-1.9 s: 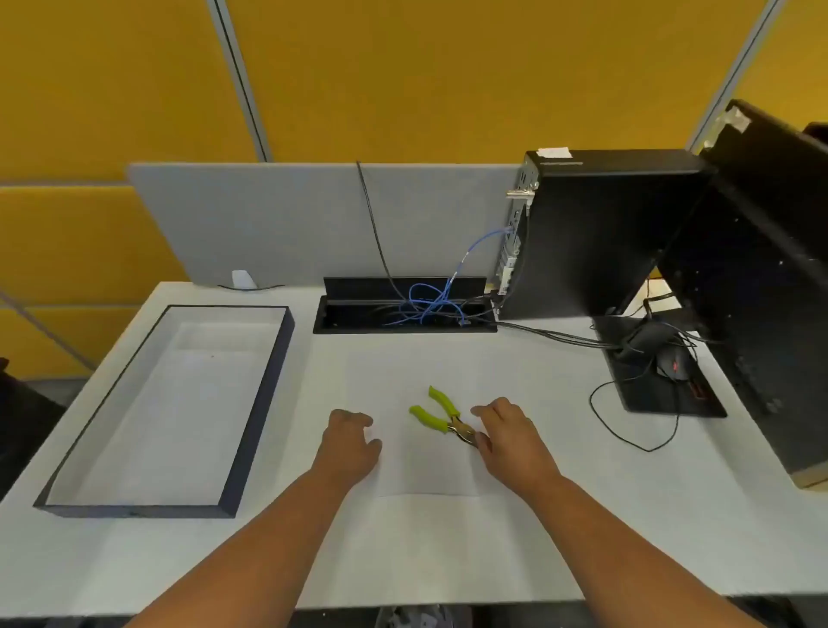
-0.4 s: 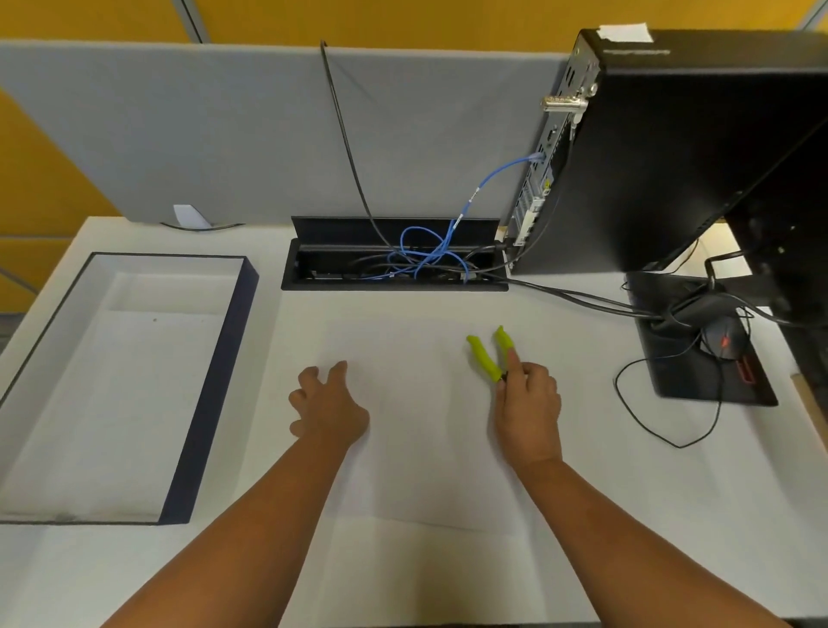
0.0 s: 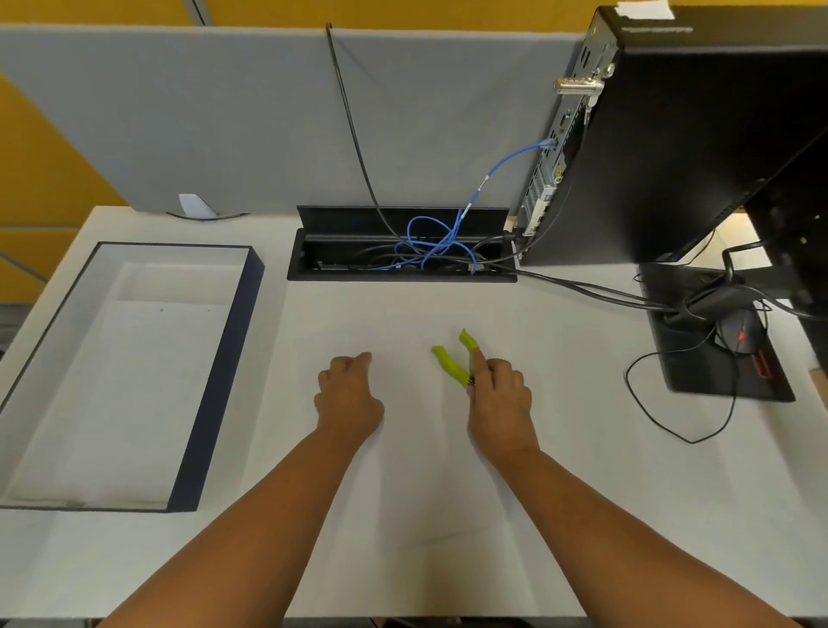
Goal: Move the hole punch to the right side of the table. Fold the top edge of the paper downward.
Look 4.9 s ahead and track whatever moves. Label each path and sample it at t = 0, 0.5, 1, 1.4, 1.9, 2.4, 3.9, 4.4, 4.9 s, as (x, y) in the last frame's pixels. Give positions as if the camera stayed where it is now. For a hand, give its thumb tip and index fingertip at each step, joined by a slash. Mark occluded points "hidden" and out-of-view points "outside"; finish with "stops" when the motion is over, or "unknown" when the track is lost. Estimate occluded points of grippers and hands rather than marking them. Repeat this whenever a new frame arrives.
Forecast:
green-handled hole punch: (466, 369) (501, 348) (520, 368) stops
white paper sheets: (411, 438) (409, 438) (398, 434) (396, 434) (394, 449) (398, 447) (398, 418) (398, 461) (403, 470)
left hand: (367, 396)/(363, 350) (391, 399)/(345, 349) (389, 399)/(346, 341) (371, 379)/(359, 365) (342, 394)/(359, 360) (378, 369)/(337, 330) (369, 359)/(371, 347) (356, 380)/(326, 345) (372, 377)/(345, 333)
right hand: (480, 399)/(481, 355) (506, 394)/(505, 348) (445, 417)/(429, 384) (444, 416)/(431, 382) (432, 367)/(423, 364) (430, 381)/(424, 366) (401, 327)/(401, 301) (434, 377)/(421, 369) (437, 396)/(423, 387)

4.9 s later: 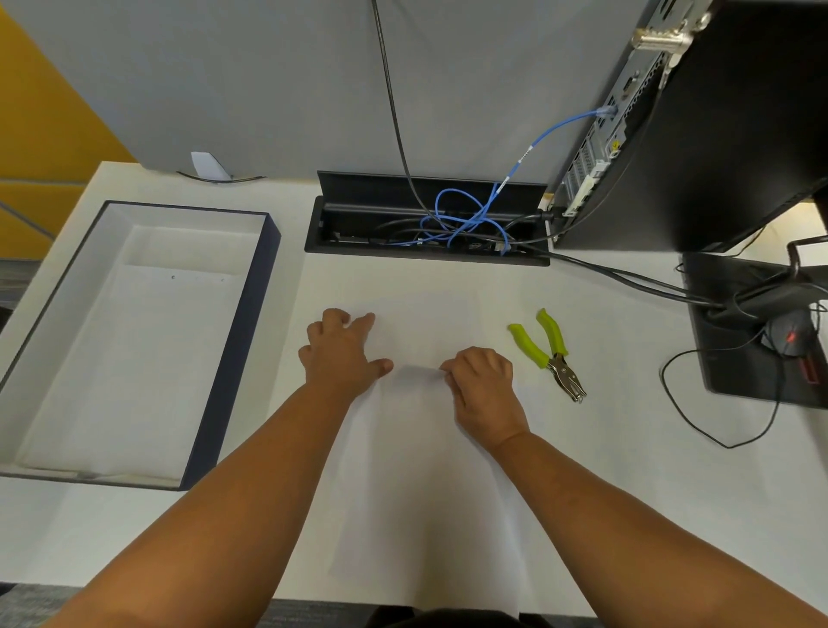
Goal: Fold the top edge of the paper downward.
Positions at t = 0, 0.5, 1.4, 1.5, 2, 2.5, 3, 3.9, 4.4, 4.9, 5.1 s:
white paper sheets: (422, 456) (424, 453) (415, 421) (414, 422) (419, 429) (422, 420) (422, 418) (427, 423) (429, 419) (420, 419) (407, 419)
left hand: (392, 358)/(366, 310) (383, 353)/(345, 307) (372, 341)/(361, 307) (374, 342)/(362, 308) (365, 326)/(348, 288) (367, 335)/(375, 335) (365, 341)/(358, 319) (371, 332)/(374, 315) (371, 331)/(364, 294) (363, 326)/(366, 312) (338, 329)/(343, 315)
right hand: (460, 382)/(446, 372) (463, 380)/(448, 369) (440, 321)/(423, 321) (436, 323)/(421, 323) (435, 328)/(421, 325) (431, 318)/(416, 312) (435, 324)/(415, 299) (414, 325)/(399, 313) (411, 324)/(395, 300) (403, 312)/(392, 294) (431, 314)/(421, 304)

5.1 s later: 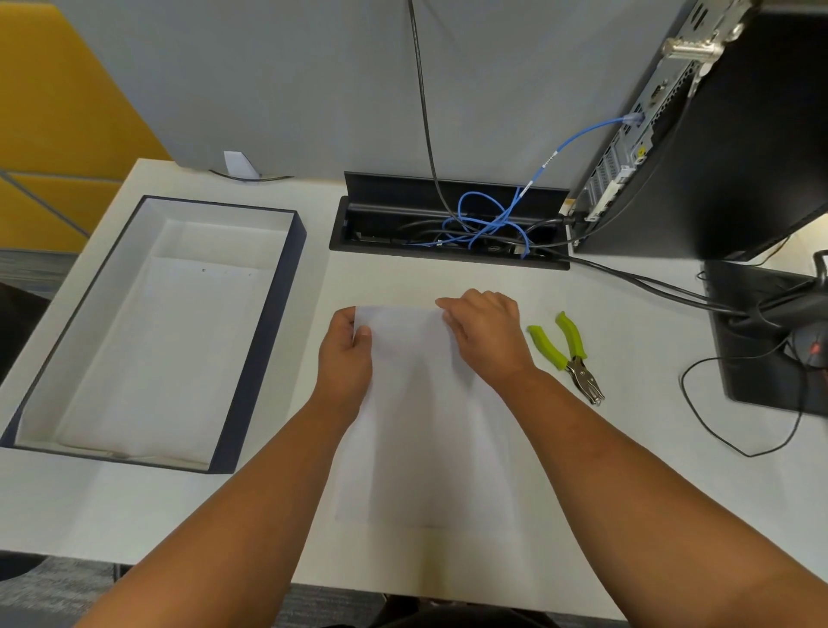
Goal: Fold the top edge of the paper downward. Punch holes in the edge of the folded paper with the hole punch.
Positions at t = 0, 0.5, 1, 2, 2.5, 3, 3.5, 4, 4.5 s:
green-handled hole punch: (573, 360) (573, 360) (573, 360) (573, 360) (573, 360) (573, 360) (573, 360) (555, 338) (518, 320)
white paper sheets: (427, 414) (421, 417) (427, 411) (431, 404) (439, 383) (449, 404) (458, 433) (464, 432) (462, 440)
left hand: (363, 325)/(367, 311) (360, 329)/(359, 292) (363, 321)/(359, 297) (366, 314)/(363, 292) (381, 332)/(370, 310) (394, 344)/(384, 324) (404, 350)/(403, 316) (406, 350)/(407, 321) (411, 356)/(415, 326)
right hand: (453, 313)/(442, 303) (491, 326)/(477, 306) (494, 316)/(488, 291) (493, 323)/(499, 308) (497, 328)/(501, 315) (506, 347)/(503, 339) (526, 342)/(519, 315) (535, 352)/(543, 322) (527, 293)/(511, 292)

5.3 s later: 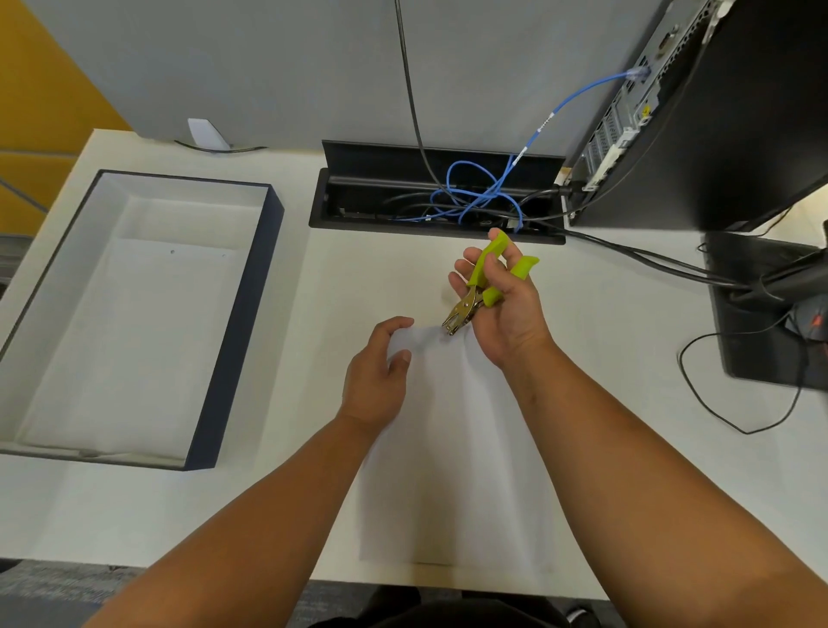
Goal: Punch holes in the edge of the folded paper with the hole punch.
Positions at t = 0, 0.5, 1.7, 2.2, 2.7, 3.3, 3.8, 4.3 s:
green-handled hole punch: (476, 293) (471, 288) (460, 298) (457, 298) (455, 302) (454, 296) (454, 285) (459, 279)
white paper sheets: (453, 443) (451, 441) (446, 444) (448, 447) (446, 455) (448, 457) (446, 461) (438, 462)
left hand: (403, 352)/(409, 321) (406, 350)/(409, 322) (403, 354)/(410, 322) (415, 348)/(414, 322) (422, 343)/(422, 341) (428, 336)/(429, 336) (433, 340)/(432, 340) (440, 348)/(433, 348)
right hand: (482, 258)/(485, 236) (469, 271)/(475, 232) (449, 260)/(453, 256) (442, 278)/(448, 267) (440, 283)/(446, 273) (437, 282)/(442, 275) (435, 287)/(440, 276) (440, 293)/(446, 282)

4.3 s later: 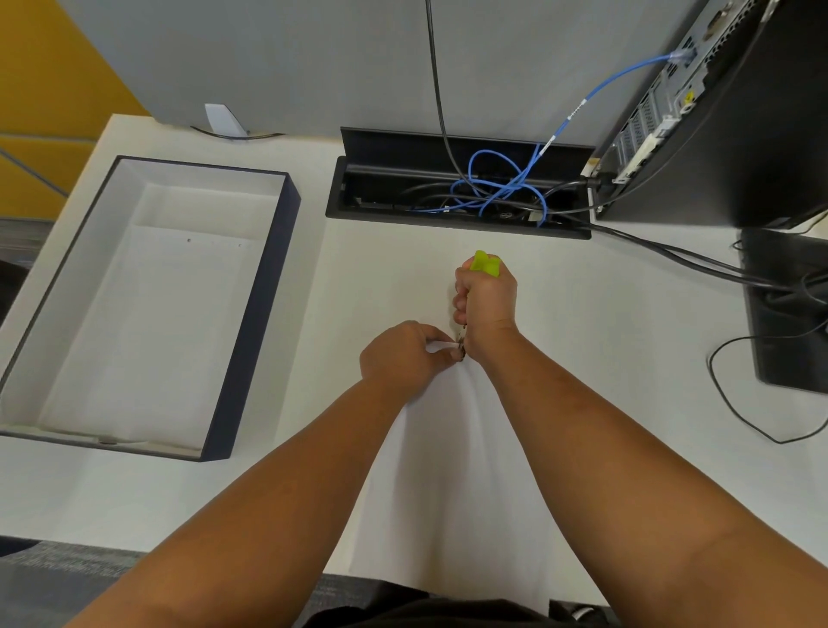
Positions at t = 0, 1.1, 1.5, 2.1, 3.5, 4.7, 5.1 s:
green-handled hole punch: (480, 274) (499, 305) (498, 305) (501, 286) (502, 286) (525, 306) (526, 290)
left hand: (458, 344)/(451, 344) (456, 337)/(447, 343) (455, 335)/(447, 339) (471, 354)/(468, 336) (481, 348)/(478, 339) (475, 341)/(474, 344) (476, 342)/(475, 345)
right hand: (459, 288)/(466, 277) (488, 280)/(489, 269) (486, 283)/(491, 273) (482, 282)/(485, 277) (480, 282)/(483, 274) (515, 289)/(516, 272) (507, 283)/(510, 278)

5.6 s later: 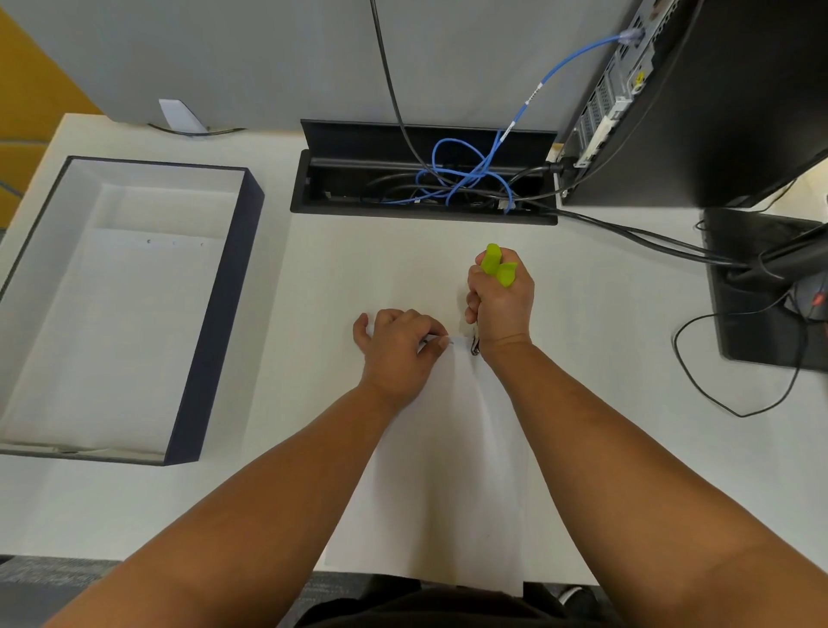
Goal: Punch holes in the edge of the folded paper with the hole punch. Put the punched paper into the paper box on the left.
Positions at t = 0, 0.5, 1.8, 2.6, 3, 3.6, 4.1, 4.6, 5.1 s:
green-handled hole punch: (493, 278) (489, 276) (496, 286) (494, 303) (493, 291) (505, 263) (563, 332) (571, 334) (571, 334)
left hand: (444, 330)/(443, 334) (474, 341)/(466, 337) (463, 343)/(464, 346) (463, 340)/(461, 345) (464, 340)/(462, 347) (453, 337)/(451, 343) (444, 340)/(443, 344) (442, 329)/(442, 332) (366, 331)/(364, 335)
right hand: (473, 273)/(476, 269) (467, 270)/(470, 266) (472, 273)/(494, 246) (476, 279)/(491, 247) (474, 270)/(491, 237) (481, 269)/(496, 226) (529, 302)/(560, 266) (493, 326)/(482, 329) (508, 323)/(494, 322)

